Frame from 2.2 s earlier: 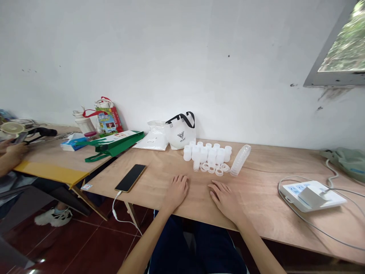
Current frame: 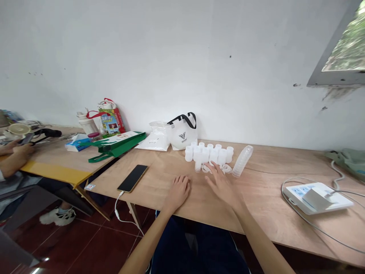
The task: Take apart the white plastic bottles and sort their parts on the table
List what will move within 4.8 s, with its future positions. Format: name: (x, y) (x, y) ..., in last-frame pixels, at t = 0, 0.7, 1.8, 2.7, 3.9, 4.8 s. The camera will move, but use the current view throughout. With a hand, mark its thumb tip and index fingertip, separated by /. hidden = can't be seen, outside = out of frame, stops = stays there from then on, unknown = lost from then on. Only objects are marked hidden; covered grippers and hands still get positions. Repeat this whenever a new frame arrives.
right hand: (208, 176)/(205, 164) (200, 161)/(196, 154) (214, 189)/(210, 186) stops

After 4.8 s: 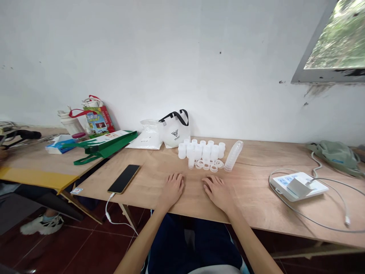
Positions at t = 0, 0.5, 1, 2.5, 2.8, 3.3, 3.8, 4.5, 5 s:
white plastic screw ring: (214, 169) (214, 169) hidden (204, 195) (203, 195) stops
white plastic screw ring: (206, 167) (206, 167) hidden (197, 186) stops
pair of white plastic bottles: (220, 151) (220, 151) (220, 151) (220, 151) (220, 151) (221, 145) (222, 139) (219, 191) (216, 176)
left hand: (181, 180)/(184, 180) (206, 180)/(208, 173) (215, 175)/(213, 170) (205, 202)/(204, 199) (204, 203)/(203, 198) (204, 202)/(203, 198) (205, 202)/(204, 198) (204, 205)/(201, 201) (204, 204)/(201, 200)
right hand: (206, 185)/(202, 181) (216, 176)/(211, 174) (219, 175)/(215, 170) (222, 148)/(216, 146) (217, 150)/(218, 148) unknown

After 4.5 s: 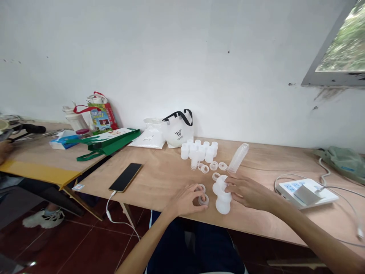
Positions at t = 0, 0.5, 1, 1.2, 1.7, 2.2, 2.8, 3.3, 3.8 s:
white plastic screw ring: (200, 189) (200, 189) (204, 184) stops
pair of white plastic bottles: (222, 195) (219, 179) (219, 186) stops
left hand: (207, 208)/(204, 204) (207, 207)/(203, 203) (208, 202)/(208, 198) (208, 200)/(207, 198) (208, 199)/(207, 196) (196, 183)/(196, 185) (190, 184)/(191, 180) (188, 175)/(185, 169) (198, 157)/(196, 153)
right hand: (231, 192)/(225, 195) (227, 176)/(222, 179) (227, 186)/(224, 190) (225, 184)/(224, 190) (231, 183)/(221, 186) (234, 181)/(229, 177) (226, 189)/(223, 189) stops

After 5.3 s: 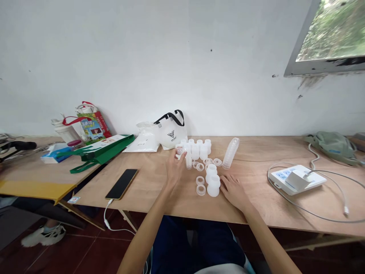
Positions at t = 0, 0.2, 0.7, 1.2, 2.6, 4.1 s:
clear silicone nipple: (179, 151) (188, 170) (189, 177) stops
clear silicone nipple: (179, 148) (188, 168) (189, 175) (189, 188) stops
clear plastic dome cap: (236, 142) (236, 142) (236, 142) (236, 142) (239, 140) (225, 188)
clear plastic dome cap: hidden hidden hidden hidden (236, 142) (223, 176)
left hand: (186, 153)/(183, 152) (192, 172)/(190, 173) (190, 175)/(191, 173) (192, 190)/(192, 184) (181, 181)/(185, 182) (182, 181)/(184, 179)
right hand: (222, 184)/(218, 184) (222, 184)/(218, 184) (222, 184)/(219, 184) (222, 184)/(219, 184) (233, 145)/(243, 136) (232, 182)/(228, 177)

